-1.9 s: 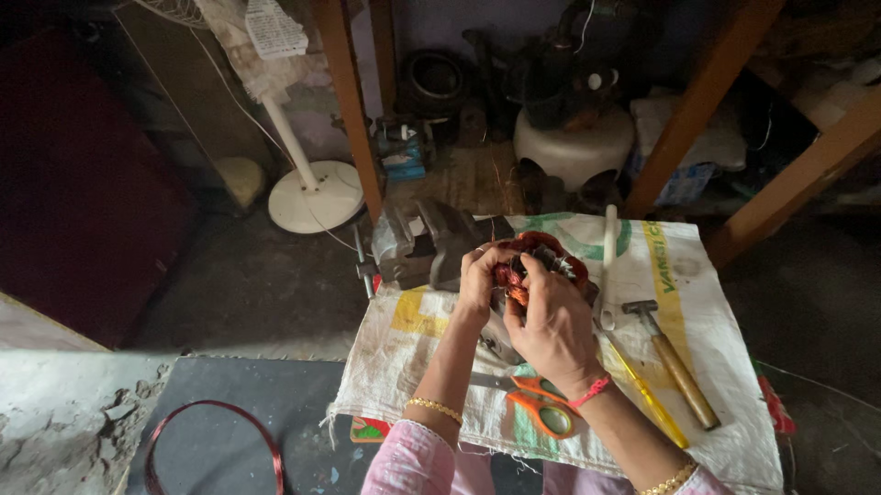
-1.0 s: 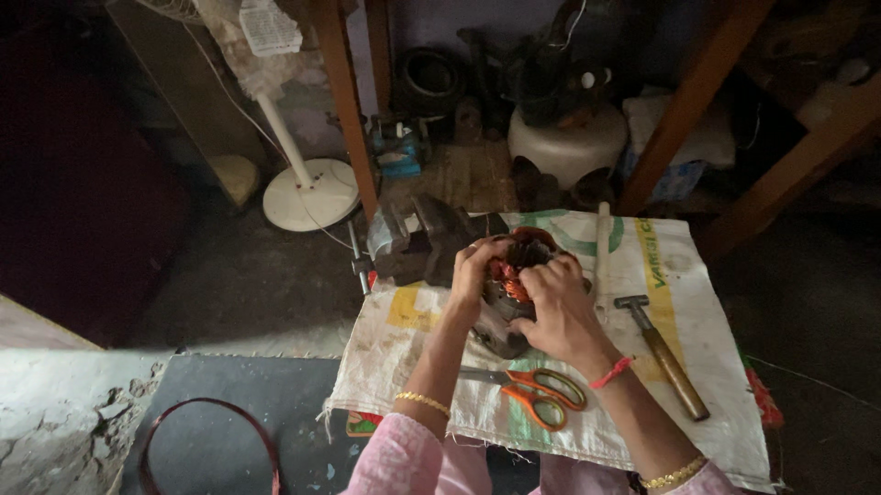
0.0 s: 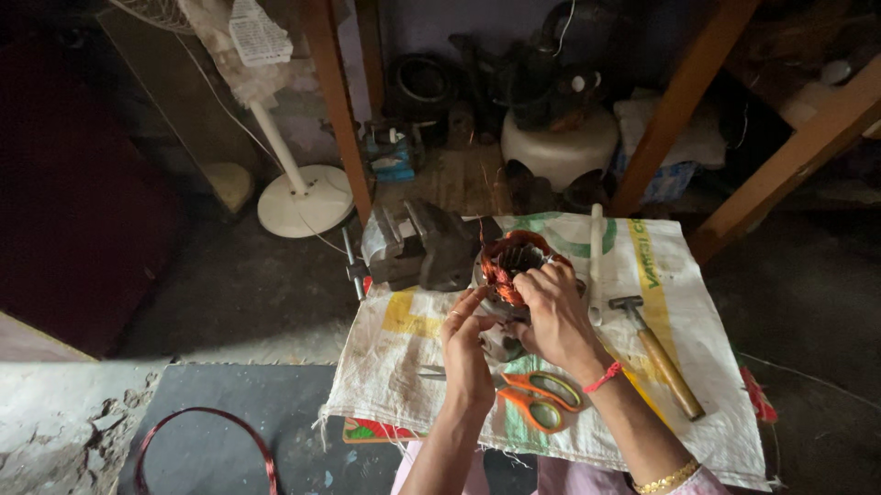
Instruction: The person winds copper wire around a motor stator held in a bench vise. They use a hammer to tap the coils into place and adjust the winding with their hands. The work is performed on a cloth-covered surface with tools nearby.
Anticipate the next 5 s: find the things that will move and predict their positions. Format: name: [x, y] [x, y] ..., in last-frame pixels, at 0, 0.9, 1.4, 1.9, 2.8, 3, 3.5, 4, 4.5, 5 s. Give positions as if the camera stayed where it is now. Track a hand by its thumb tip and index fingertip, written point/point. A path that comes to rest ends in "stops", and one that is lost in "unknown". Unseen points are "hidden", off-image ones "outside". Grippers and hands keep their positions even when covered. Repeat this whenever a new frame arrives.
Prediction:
left hand: [485, 322]/[487, 288] [485, 305]/[488, 296] [499, 296]/[475, 285] [490, 309]/[479, 301] [512, 312]/[505, 313] [506, 301]/[498, 303] [497, 299]/[492, 301] [498, 300]/[484, 294] [501, 304]/[499, 309] [507, 309]/[506, 315]
right hand: [516, 326]/[517, 292] [511, 324]/[518, 285] [512, 321]/[518, 288] [515, 316]/[520, 287] [525, 313]/[524, 287] [524, 314]/[523, 284] [517, 307]/[520, 286] stops

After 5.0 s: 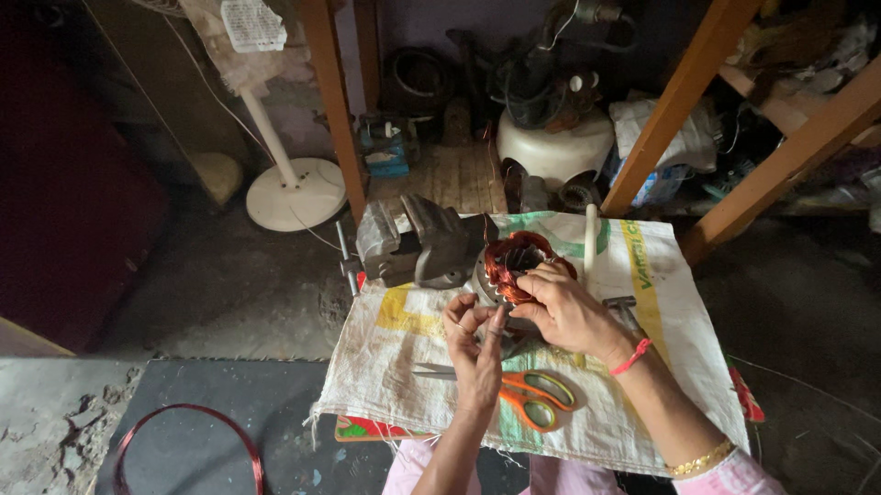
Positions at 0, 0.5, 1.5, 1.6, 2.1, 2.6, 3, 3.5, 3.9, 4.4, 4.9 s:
left hand: [502, 313]/[501, 319] [496, 311]/[501, 320] [504, 304]/[504, 302] [499, 309]/[499, 306] [497, 316]/[499, 309] [500, 305]/[504, 313] [493, 301]/[501, 312] [494, 312]/[501, 313] [479, 275]/[476, 262] [496, 283]/[492, 257] [488, 287]/[483, 257]
right hand: [514, 311]/[519, 291] [517, 316]/[518, 292] [518, 315]/[518, 291] [516, 314]/[524, 294] [516, 314]/[520, 288] [515, 315]/[518, 295] [515, 315]/[516, 289] [523, 312]/[516, 285] [505, 316]/[522, 280] [506, 301]/[518, 280] [505, 294]/[513, 283]

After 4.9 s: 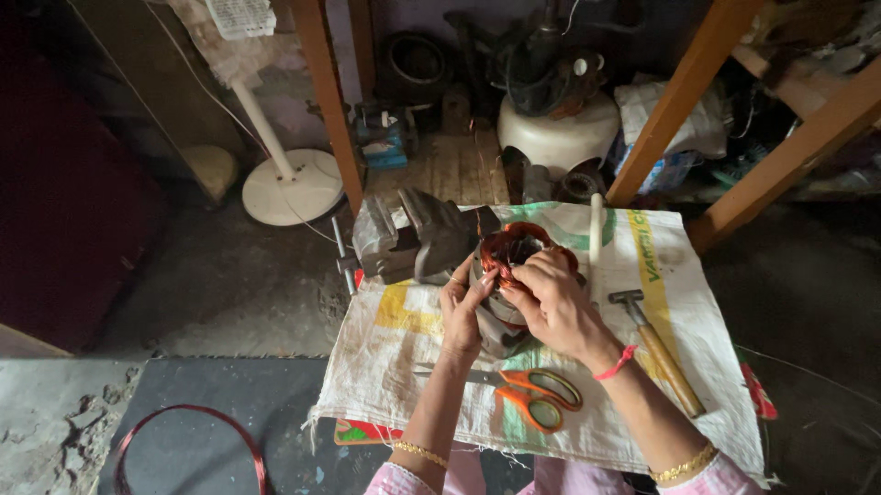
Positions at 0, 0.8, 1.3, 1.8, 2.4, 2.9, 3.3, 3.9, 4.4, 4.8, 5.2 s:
left hand: [488, 282]/[484, 251] [486, 276]/[485, 251] [484, 276]/[483, 252] [482, 272]/[483, 251] [480, 273]/[480, 248] [481, 271]/[481, 248] [481, 271]/[480, 250] [460, 278]/[470, 261] [494, 294]/[484, 289] [493, 292]/[488, 286] [492, 296]/[493, 286]
right hand: [506, 289]/[514, 278] [513, 291]/[510, 279] [509, 286]/[514, 285] [523, 297]/[515, 275] [527, 303]/[522, 265] [521, 299]/[523, 282] [540, 304]/[534, 275] [494, 317]/[516, 271] stops

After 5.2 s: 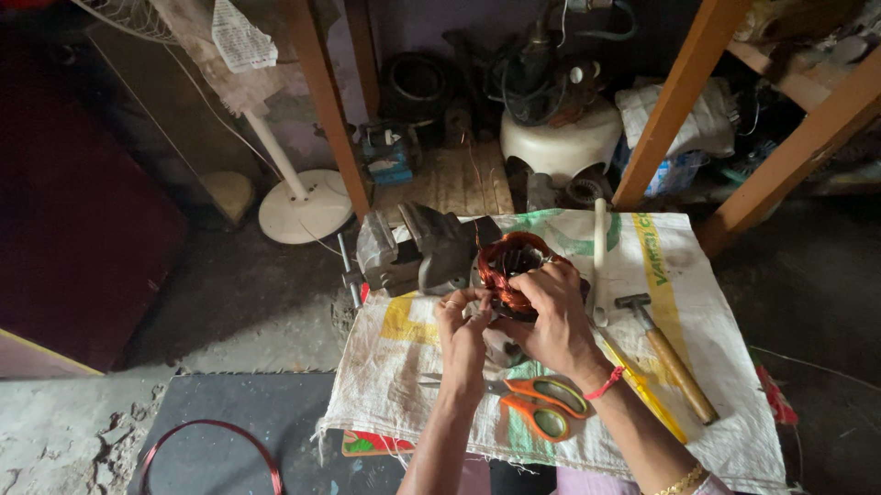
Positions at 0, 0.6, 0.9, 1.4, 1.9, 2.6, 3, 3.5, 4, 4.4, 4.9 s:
left hand: [489, 307]/[489, 298] [482, 324]/[476, 299] [502, 323]/[490, 296] [503, 328]/[489, 297] [505, 322]/[496, 293] [498, 318]/[452, 283] [538, 324]/[466, 262] [541, 319]/[476, 257] [541, 322]/[474, 258] [535, 317]/[475, 259] [537, 326]/[477, 259]
right hand: [493, 329]/[509, 287] [495, 326]/[512, 289] [493, 320]/[509, 287] [495, 322]/[512, 287] [500, 318]/[511, 286] [515, 303]/[510, 285] [516, 295]/[512, 287] [520, 294]/[514, 290] [522, 300]/[512, 289] [506, 314]/[511, 273] [498, 279]/[501, 272]

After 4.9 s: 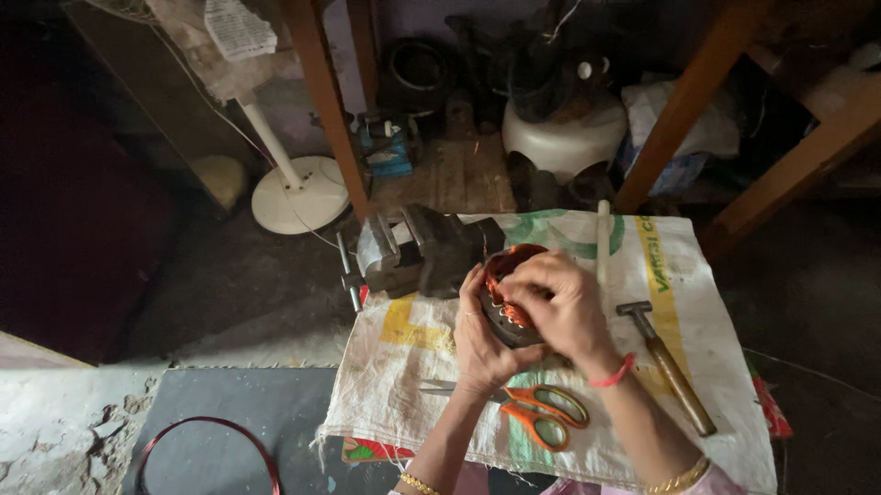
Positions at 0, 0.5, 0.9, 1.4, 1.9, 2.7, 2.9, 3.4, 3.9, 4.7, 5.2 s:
right hand: [504, 290]/[507, 282] [495, 260]/[505, 263] [499, 244]/[508, 251] [566, 236]/[527, 241] [513, 294]/[514, 282] [518, 266]/[520, 241] [519, 257]/[520, 227] [508, 247]/[509, 235] [520, 294]/[501, 240] [511, 277]/[513, 264] [513, 257]/[510, 233]

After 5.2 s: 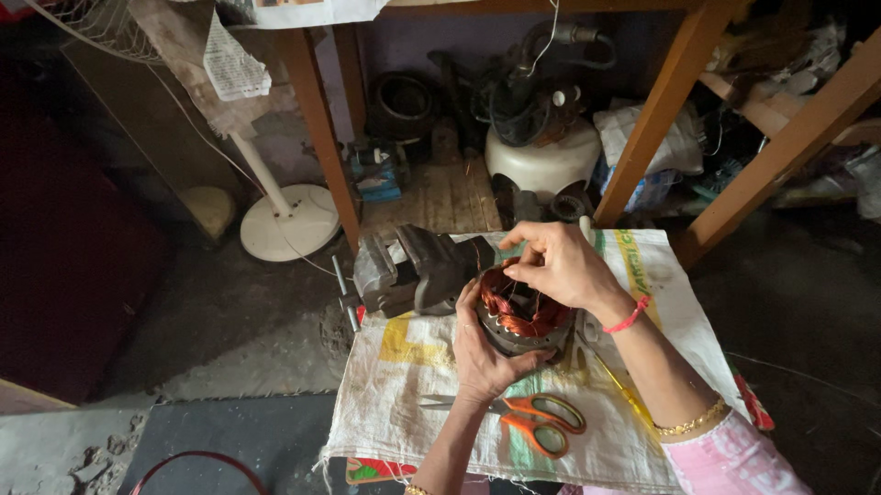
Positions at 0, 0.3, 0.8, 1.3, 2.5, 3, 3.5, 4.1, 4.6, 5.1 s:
motor stator with copper windings: [524, 308] [524, 310] [526, 309] [524, 308] [530, 305] [526, 308] [533, 303] [532, 282] [527, 287] [516, 284]
left hand: [550, 350]/[479, 281] [550, 348]/[479, 282] [550, 349]/[479, 279] [549, 349]/[480, 280] [547, 350]/[477, 281] [557, 352]/[479, 283] [559, 358]/[488, 271] [422, 299]/[484, 255] [461, 270]/[508, 255] [442, 279]/[496, 256]
right hand: [509, 272]/[505, 250] [511, 272]/[502, 263] [524, 283]/[509, 278] [512, 277]/[515, 269] [599, 216]/[587, 216] [576, 255]/[556, 273] [560, 259]/[544, 257] [563, 241]/[545, 239] [537, 243]/[531, 227] [547, 258]/[543, 233]

